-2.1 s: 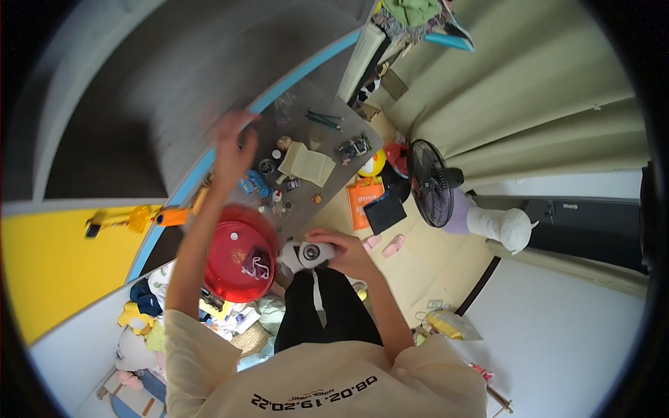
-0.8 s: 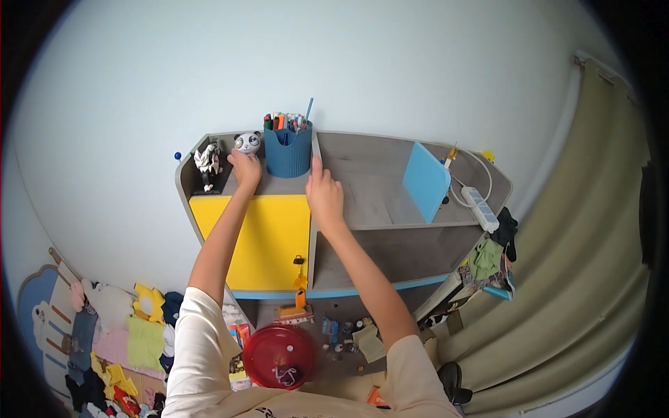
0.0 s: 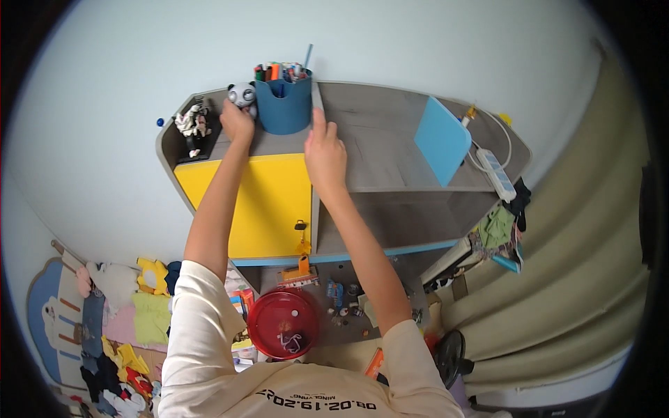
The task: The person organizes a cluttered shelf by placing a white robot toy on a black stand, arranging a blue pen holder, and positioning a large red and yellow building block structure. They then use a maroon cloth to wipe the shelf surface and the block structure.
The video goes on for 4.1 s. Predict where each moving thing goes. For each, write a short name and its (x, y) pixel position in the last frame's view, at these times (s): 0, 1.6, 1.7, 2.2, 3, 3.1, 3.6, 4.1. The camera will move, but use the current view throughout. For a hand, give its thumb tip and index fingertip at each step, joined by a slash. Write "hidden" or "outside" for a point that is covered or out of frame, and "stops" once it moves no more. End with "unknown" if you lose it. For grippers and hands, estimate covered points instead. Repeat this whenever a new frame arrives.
left hand: (244, 108)/(233, 104) (312, 368)/(316, 364) (311, 365)/(315, 360) (280, 360)/(282, 356) (273, 277)/(277, 281) (283, 272)/(288, 276) (282, 269)/(286, 274) (278, 262)/(280, 265)
right hand: (315, 135)/(320, 111) (360, 366)/(360, 365) (346, 342)/(346, 337) (322, 316)/(319, 313) (316, 266)/(315, 267) (322, 265)/(321, 267) (314, 261)/(315, 266) (316, 251)/(322, 252)

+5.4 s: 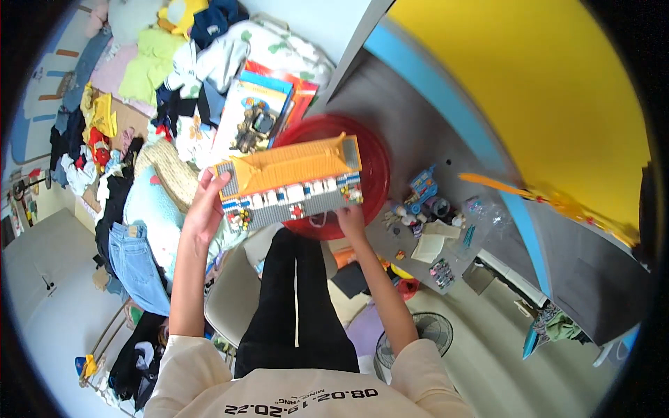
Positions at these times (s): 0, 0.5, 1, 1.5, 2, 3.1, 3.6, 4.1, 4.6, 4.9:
red and yellow building block palace: (290, 183) (402, 295) (601, 350) hidden hidden hidden hidden hidden hidden hidden
left hand: (228, 174)/(228, 164) (277, 303)/(258, 278) unknown
right hand: (336, 204)/(338, 196) (484, 315)/(484, 289) (574, 393)/(584, 374) unknown

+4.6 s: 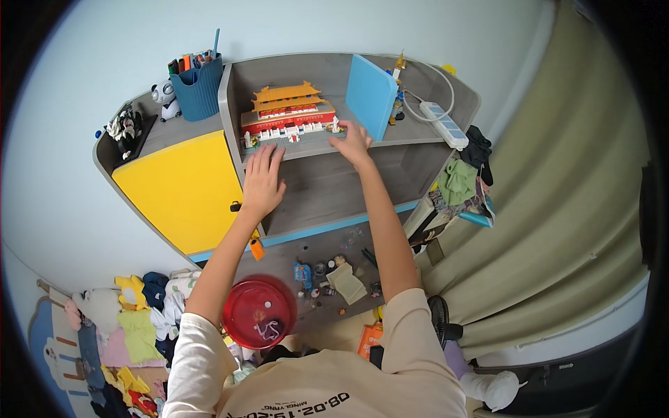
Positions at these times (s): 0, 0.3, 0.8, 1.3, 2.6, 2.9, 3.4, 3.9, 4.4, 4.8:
red and yellow building block palace: (290, 115) (289, 116) (290, 115) (287, 110) (287, 106) (288, 104) (321, 101) hidden hidden hidden
left hand: (281, 180)/(282, 150) (281, 183)/(282, 151) (283, 183)/(282, 151) (288, 173)/(282, 144) (288, 168)/(280, 142) (293, 161)/(283, 138) (261, 335)/(259, 326) (272, 346)/(270, 343) (267, 337)/(271, 340) (264, 335)/(272, 338)
right hand: (329, 141)/(340, 124) (325, 143)/(341, 123) (325, 142)/(342, 123) (323, 134)/(340, 120) (323, 128)/(339, 121) (330, 119)/(354, 109) (285, 307)/(279, 307) (280, 336)/(272, 329) (282, 335)/(271, 324) (277, 327)/(272, 319)

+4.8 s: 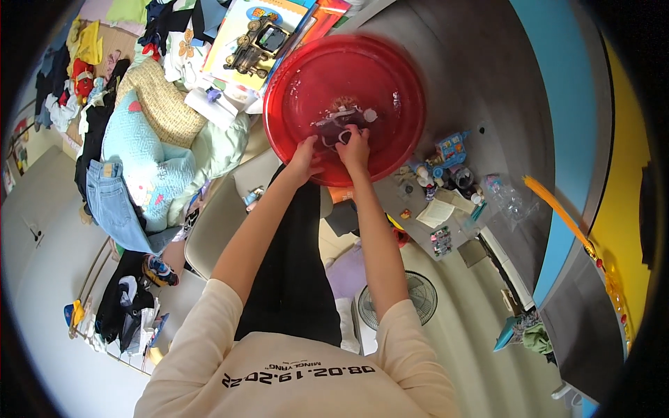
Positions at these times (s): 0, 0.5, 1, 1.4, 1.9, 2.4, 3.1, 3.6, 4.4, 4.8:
maroon cloth with white trim: (339, 129) (334, 153) (344, 133) (338, 128) (331, 134) (331, 141) (353, 142) (359, 164) (488, 323) outside
left hand: (314, 136)/(314, 142) (333, 131)/(348, 136) (339, 127)/(352, 131) (324, 127)/(336, 131) (335, 131)/(330, 140) (327, 116)/(342, 128) (342, 126)/(339, 138) (347, 173)/(344, 136) (439, 237)/(424, 229) (522, 359)/(525, 340)
right hand: (339, 144)/(348, 127) (323, 166)/(341, 145) (332, 124)/(344, 129) (332, 122)/(336, 125) (343, 132)/(335, 137) (320, 133)/(337, 137) (344, 132)/(335, 139) (398, 155)/(371, 137) (517, 348)/(523, 327) outside/(550, 414)

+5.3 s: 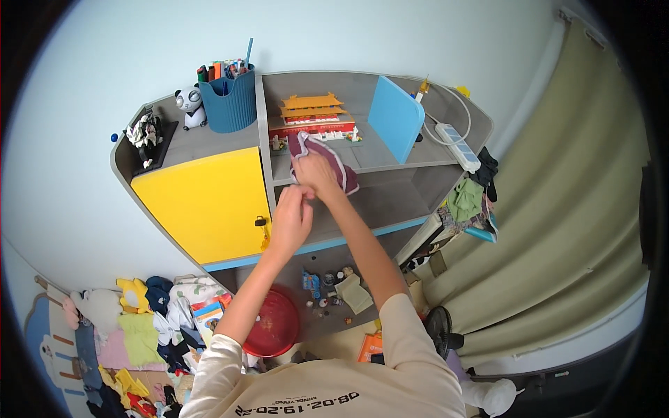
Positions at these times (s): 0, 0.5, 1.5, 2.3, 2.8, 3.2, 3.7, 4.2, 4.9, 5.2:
maroon cloth with white trim: (327, 162) (327, 167) (344, 172) (349, 172) (345, 168) (331, 160) (334, 158) (326, 158) stops
left hand: (306, 204)/(309, 196) (299, 210)/(304, 200) (297, 202)/(300, 173) (318, 186)/(313, 164) (314, 184)/(314, 163) (316, 185)/(311, 169) stops
right hand: (292, 159)/(301, 165) (295, 165)/(297, 147) (354, 167)/(351, 162) (342, 174)/(342, 165) (339, 164)/(342, 153) (302, 166)/(304, 148) (310, 162)/(314, 154) (303, 166)/(303, 152) (298, 169)/(300, 148) (295, 170)/(298, 148)

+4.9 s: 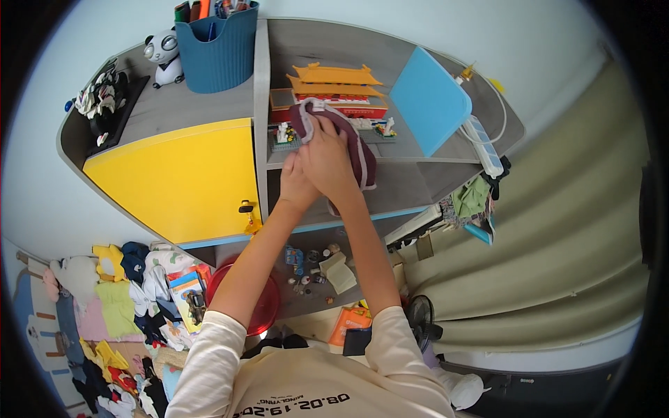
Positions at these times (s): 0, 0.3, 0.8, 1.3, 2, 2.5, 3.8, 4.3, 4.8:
maroon cloth with white trim: (341, 138) (342, 140) (356, 141) (446, 194) (372, 132) (371, 157) (378, 164) (351, 157) (349, 156)
right hand: (302, 146)/(307, 119) (298, 147)/(305, 119) (328, 141)/(352, 124) (405, 174)/(421, 170) (359, 146)/(368, 120) (350, 139)/(370, 121) (366, 157)/(379, 132) (349, 138)/(354, 112) (352, 135)/(356, 110)

